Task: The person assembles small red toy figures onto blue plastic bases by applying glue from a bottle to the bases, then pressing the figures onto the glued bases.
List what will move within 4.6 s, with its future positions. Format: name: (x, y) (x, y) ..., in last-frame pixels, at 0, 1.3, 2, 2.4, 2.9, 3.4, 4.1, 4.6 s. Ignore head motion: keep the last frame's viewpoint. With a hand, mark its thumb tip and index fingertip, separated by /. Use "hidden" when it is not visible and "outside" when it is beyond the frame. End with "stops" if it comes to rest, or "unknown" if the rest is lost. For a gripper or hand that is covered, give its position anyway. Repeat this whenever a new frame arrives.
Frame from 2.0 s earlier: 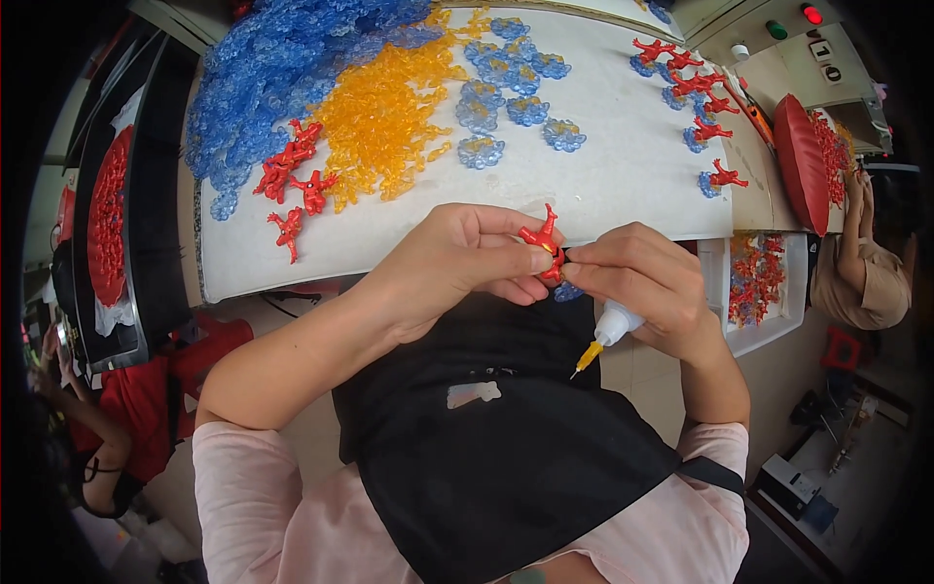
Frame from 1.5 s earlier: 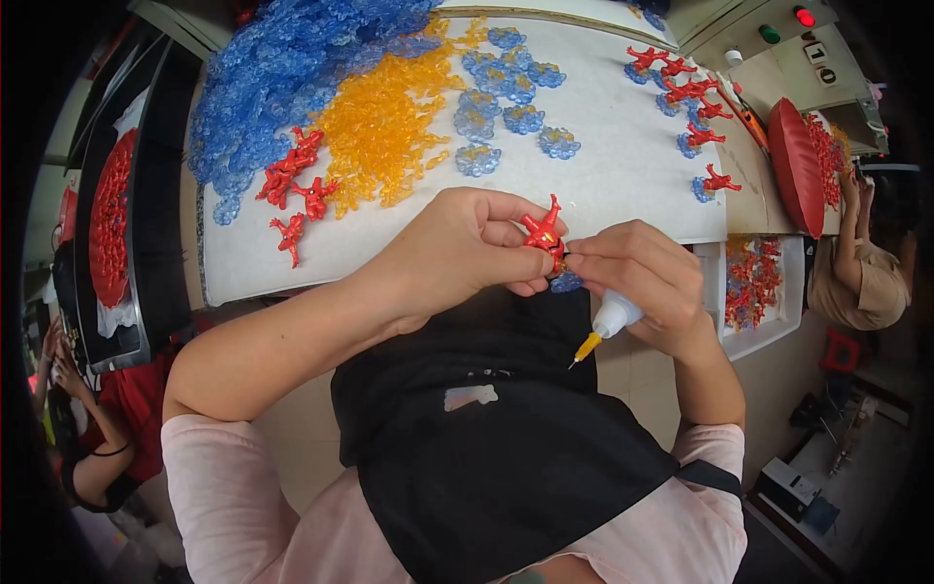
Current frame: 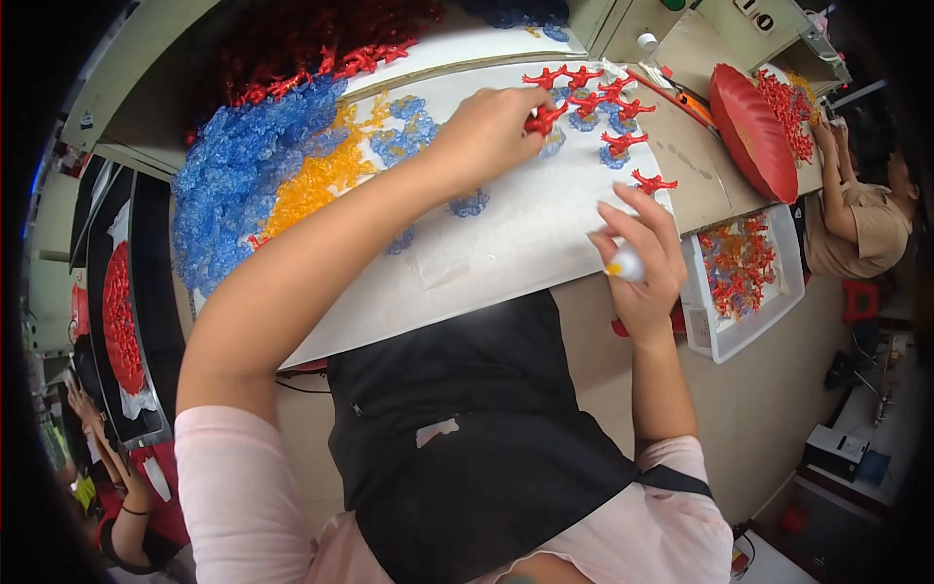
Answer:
white glue bottle with yellow nozzle: (626, 264) (573, 299) (536, 294) (497, 292) (495, 345) (471, 368) (468, 365) (485, 360)
red toy figure: (546, 120) (525, 113) stops
blue plastic base: (550, 142) (521, 132) stops
red toy figure: (261, 335) (261, 335) (269, 329) (291, 295) (368, 300) (370, 305) stops
left hand: (532, 138)/(540, 116) (235, 331)/(231, 320) (286, 334)/(263, 315) (290, 304)/(303, 271) (363, 310)/(374, 277) (365, 317)/(376, 280) (373, 319)/(382, 290) (367, 314)/(385, 285)
right hand: (591, 237)/(598, 211) (538, 282)/(536, 266) (510, 289)/(507, 251) (507, 308)/(483, 258) (460, 378)/(505, 320) (443, 390)/(471, 351) (442, 389)/(465, 349) (456, 385)/(488, 342)

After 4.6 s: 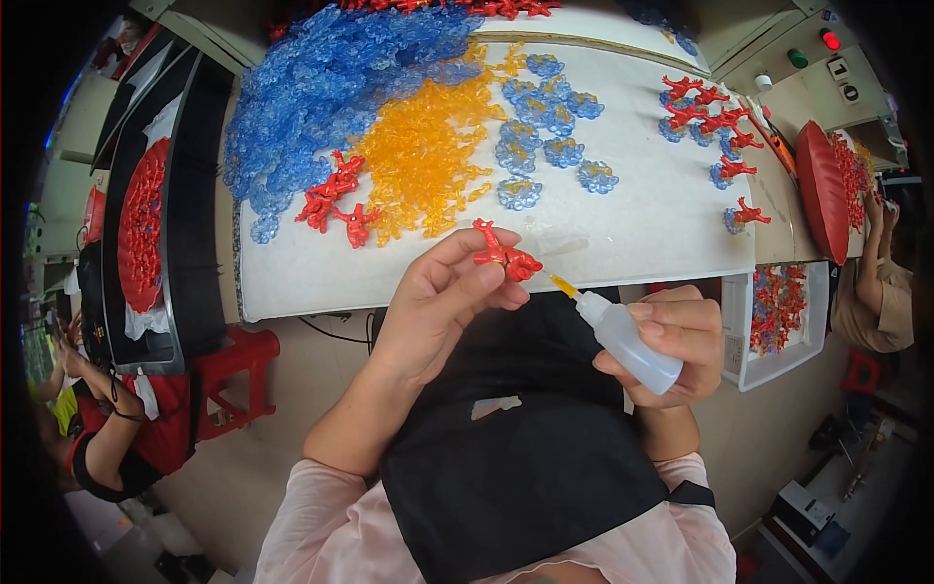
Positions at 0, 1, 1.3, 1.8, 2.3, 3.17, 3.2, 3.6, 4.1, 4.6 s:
white glue bottle with yellow nozzle: (630, 343) (676, 255) (666, 233) (632, 249) (619, 318) (688, 228) (684, 216) (654, 228) (645, 295) (682, 307)
red toy figure: (506, 255) (469, 244) (480, 241) (477, 241) (480, 248) (460, 237) (456, 235) (488, 233) (492, 225) (509, 236)
blue plastic base: (597, 177) (597, 177) (597, 177) (597, 177) (597, 177) (597, 177) (597, 177) (623, 211) (622, 262) (647, 291)
left hand: (493, 266)/(510, 239) (450, 249)/(478, 224) (454, 243)/(483, 223) (449, 245)/(479, 228) (457, 257)/(481, 231) (441, 244)/(465, 223) (435, 244)/(458, 222) (469, 243)/(489, 223) (478, 232)/(498, 212) (497, 238)/(519, 219)
right hand: (584, 362)/(645, 326) (660, 255)/(682, 238) (639, 236)/(652, 209) (617, 268)/(622, 220) (579, 331)/(637, 298) (651, 250)/(690, 228) (656, 225)/(686, 205) (645, 233)/(631, 204) (634, 283)/(627, 250) (650, 291)/(661, 270)

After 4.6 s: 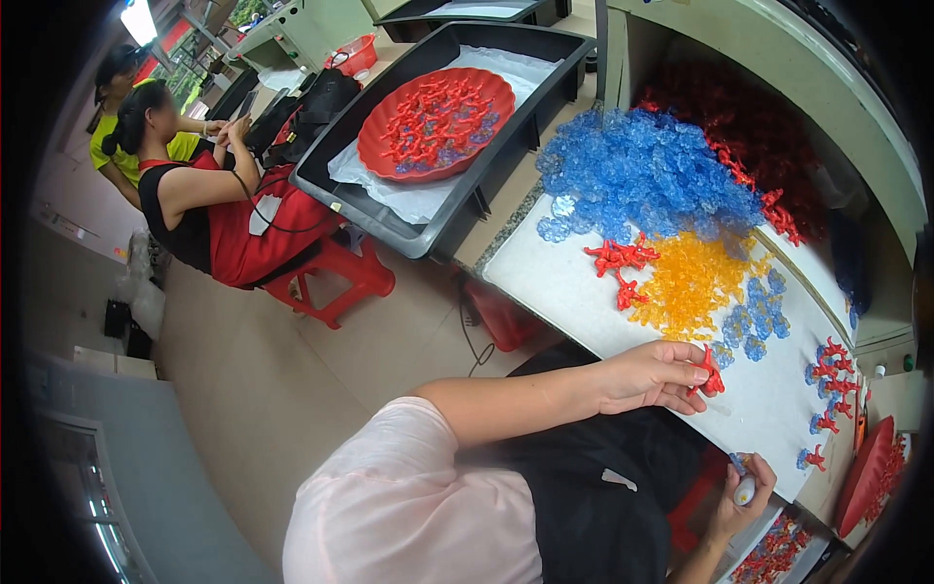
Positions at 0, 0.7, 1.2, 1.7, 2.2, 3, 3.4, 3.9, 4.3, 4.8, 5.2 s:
white glue bottle with yellow nozzle: (744, 491) (753, 486) (747, 498) (747, 496) (744, 495) (747, 492) (745, 494) (746, 492) (747, 486) (752, 469) (753, 455)
red toy figure: (708, 375) (709, 396) (717, 429) (718, 430) (718, 432) (718, 434) (723, 428) (730, 428) (734, 419) (733, 408) (731, 398)
blue plastic base: (738, 464) (736, 455) (729, 464) (729, 463) (726, 462) (727, 464) (727, 461) (729, 459) (732, 450) (723, 443) (727, 432)
left hand: (706, 372)/(716, 369) (707, 395)/(715, 395) (714, 430)/(721, 424) (714, 432)/(721, 426) (714, 438)/(722, 430) (718, 434)/(722, 431) (723, 434)/(725, 429) (730, 438)/(732, 431) (727, 437)/(736, 427) (722, 433)/(731, 422) (721, 422)/(731, 412)
right hand: (733, 469)/(750, 458) (731, 464)/(742, 454) (717, 470)/(736, 461) (717, 469)/(736, 459) (715, 468)/(734, 458) (727, 465)/(733, 452) (719, 468)/(733, 451) (726, 469)/(737, 453) (727, 462)/(739, 444) (735, 444)/(741, 436) (732, 434)/(739, 423)

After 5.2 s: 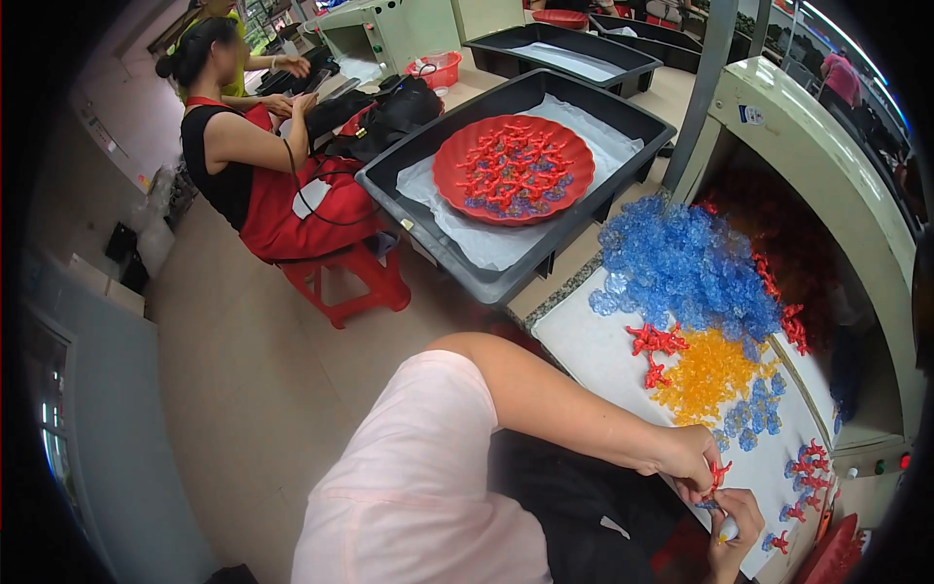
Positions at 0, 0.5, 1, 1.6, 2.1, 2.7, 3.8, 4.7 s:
white glue bottle with yellow nozzle: (727, 529) (730, 533) (725, 548) (718, 545) (713, 540) (686, 515) outside (720, 543)
red toy figure: (717, 477) (722, 481) (725, 488) (727, 486) (722, 482) (694, 452) (800, 483) (799, 487)
blue plastic base: (709, 505) (710, 508) (709, 510) (707, 514) (701, 508) (676, 478) (782, 488) (792, 486)
left hand: (704, 496)/(714, 489) (706, 499)/(716, 492) (709, 506)/(717, 502) (707, 501)/(716, 493) (703, 497)/(712, 488) (672, 470)/(686, 460) (782, 483)/(796, 479) (657, 351)/(677, 329)
right hand: (712, 508)/(720, 500) (716, 512)/(716, 505) (715, 525)/(721, 511) (703, 522)/(716, 507) (696, 516)/(711, 502) (678, 486)/(687, 472) (707, 570)/(724, 568) (704, 548)/(742, 528)

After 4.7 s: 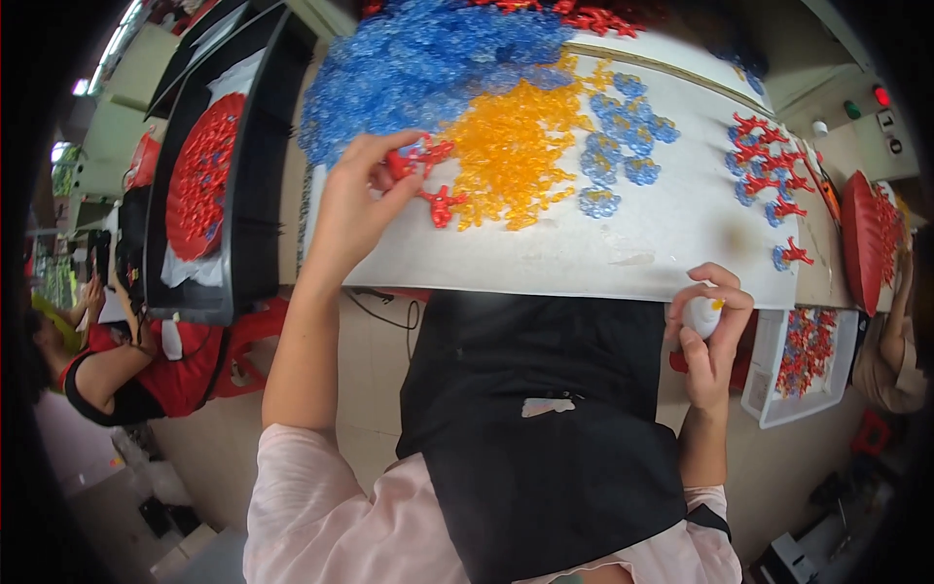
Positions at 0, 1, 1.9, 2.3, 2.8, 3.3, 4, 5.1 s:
white glue bottle with yellow nozzle: (702, 315) (696, 352) (696, 352) (691, 340) (734, 290) (643, 251) (680, 317) (717, 343)
red toy figure: (404, 165) (590, 258) (592, 260) (594, 260) (532, 224) (473, 212) (540, 217) (633, 293)
blue plastic base: (598, 201) (598, 201) (598, 201) (598, 201) (598, 201) (617, 221) (656, 286) (672, 329)
left hand: (415, 184)/(415, 144) (590, 283)/(595, 248) (589, 283)/(593, 246) (589, 277)/(595, 245) (521, 234)/(540, 212) (479, 227)/(488, 207) (541, 221)/(559, 204) (624, 310)/(635, 281)
right hand: (688, 330)/(715, 280) (645, 377)/(718, 340) (643, 372)/(714, 336) (644, 361)/(711, 327) (694, 293)/(734, 268) (646, 256)/(625, 221) (667, 300)/(669, 277) (673, 331)/(676, 316)

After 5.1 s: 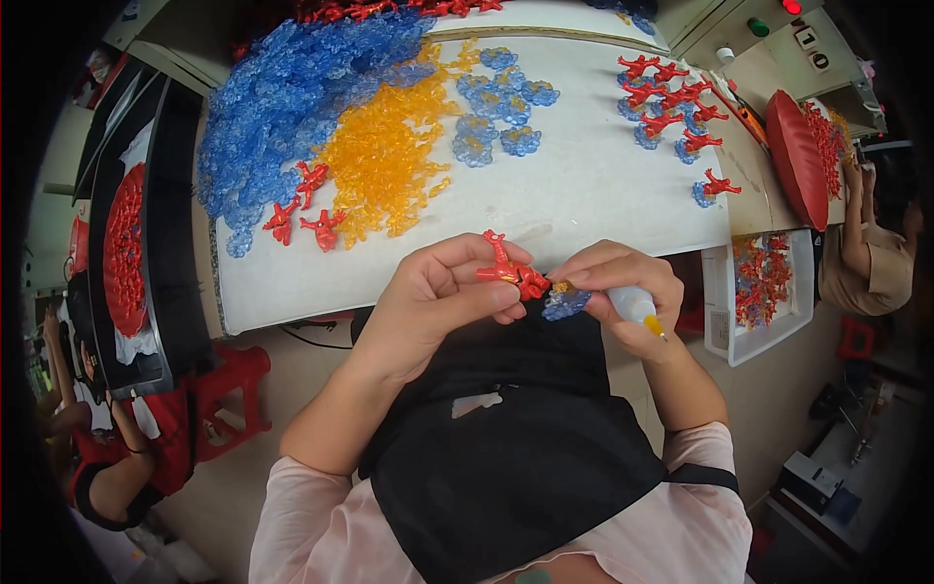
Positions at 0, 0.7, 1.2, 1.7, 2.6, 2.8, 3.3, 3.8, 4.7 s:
white glue bottle with yellow nozzle: (632, 302) (626, 319) (629, 320) (632, 328) (652, 314) (649, 311) (651, 297) (650, 296) (660, 295)
red toy figure: (515, 272) (517, 278) (522, 279) (530, 271) (556, 250) (552, 249) (556, 245) (564, 243) (576, 240)
blue plastic base: (565, 301) (555, 304) (555, 308) (553, 310) (575, 299) (570, 297) (571, 292) (574, 290) (598, 284)
left hand: (511, 291)/(522, 257) (516, 303)/(524, 272) (521, 299)/(534, 273) (532, 286)/(546, 265) (559, 286)/(576, 246) (555, 285)/(572, 247) (565, 274)/(576, 247) unknown
right hand: (577, 299)/(574, 284) (567, 308)/(571, 284) (570, 315)/(566, 289) (578, 312)/(567, 292) (595, 295)/(587, 271) (592, 292)/(584, 269) (594, 293)/(587, 267) (594, 291)/(590, 267) (606, 286)/(605, 264)

